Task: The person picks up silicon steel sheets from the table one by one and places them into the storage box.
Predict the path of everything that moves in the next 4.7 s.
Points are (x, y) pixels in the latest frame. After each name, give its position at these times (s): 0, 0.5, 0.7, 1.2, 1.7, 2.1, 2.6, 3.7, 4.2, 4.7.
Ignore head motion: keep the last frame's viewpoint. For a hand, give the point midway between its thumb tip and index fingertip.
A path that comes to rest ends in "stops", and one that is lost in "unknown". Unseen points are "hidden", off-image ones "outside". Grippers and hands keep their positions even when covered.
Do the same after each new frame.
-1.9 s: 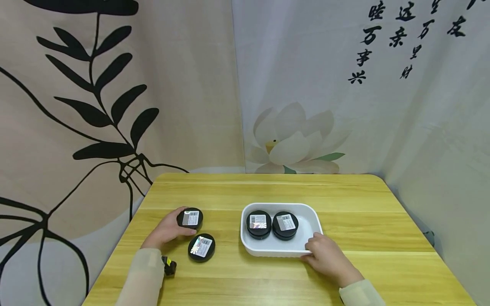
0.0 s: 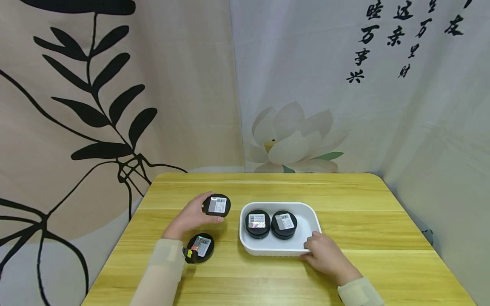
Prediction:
black round disc with barcode label: (217, 206) (228, 203) (231, 204) (237, 207) (245, 205) (247, 202) (253, 204) (268, 205) (277, 207) (282, 207)
left hand: (215, 206) (226, 203) (229, 204) (235, 208) (243, 207) (245, 205) (252, 206) (265, 205) (274, 207) (281, 208)

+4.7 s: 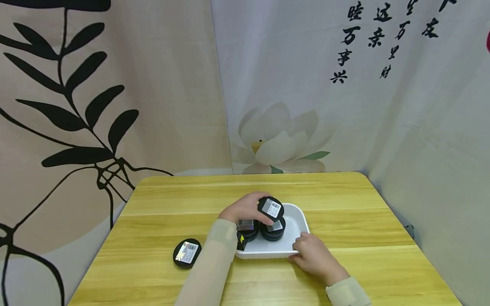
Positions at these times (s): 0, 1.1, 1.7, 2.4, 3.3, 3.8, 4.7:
black round disc with barcode label: (270, 208) (272, 217) stops
left hand: (269, 209) (269, 218) (270, 220) (271, 213) (268, 206) (260, 207) (249, 215)

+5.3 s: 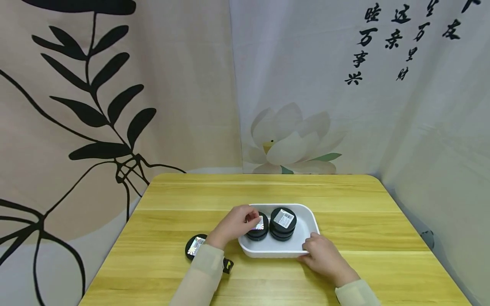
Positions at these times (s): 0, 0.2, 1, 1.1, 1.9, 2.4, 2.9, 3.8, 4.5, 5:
left hand: (255, 220) (252, 222) (246, 227) (245, 227) (237, 232) (230, 235) (223, 237) (213, 237) (207, 237) (201, 241)

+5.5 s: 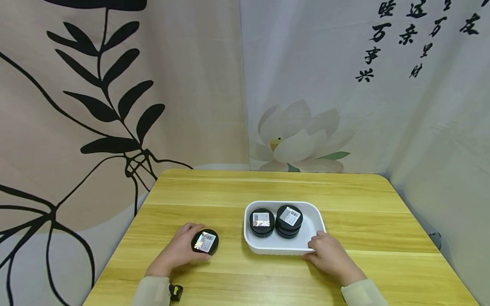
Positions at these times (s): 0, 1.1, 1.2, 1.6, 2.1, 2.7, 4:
black round disc with barcode label: (205, 242) (205, 243) (206, 243) (206, 243) (207, 241) (209, 240) (226, 224)
left hand: (204, 240) (203, 244) (203, 243) (205, 243) (207, 241) (208, 239) (223, 224)

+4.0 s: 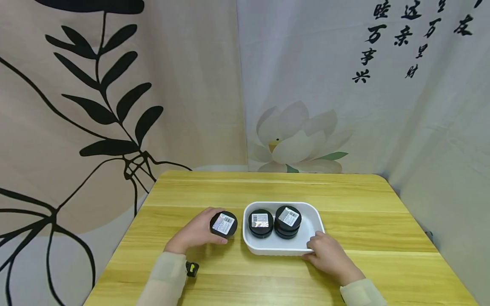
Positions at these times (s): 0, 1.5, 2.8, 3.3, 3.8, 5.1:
black round disc with barcode label: (224, 224) (246, 211) (258, 210) (261, 211) (263, 212) (263, 216)
left hand: (222, 225) (243, 212) (255, 211) (258, 212) (261, 213) (259, 218)

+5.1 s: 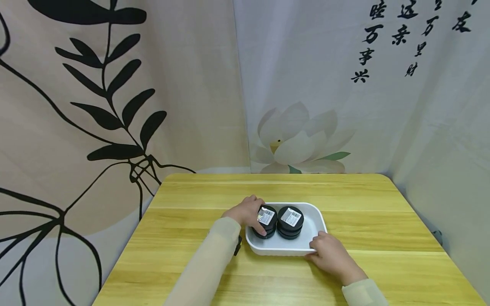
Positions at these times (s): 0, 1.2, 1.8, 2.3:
left hand: (261, 219) (260, 216) (254, 209) (244, 215)

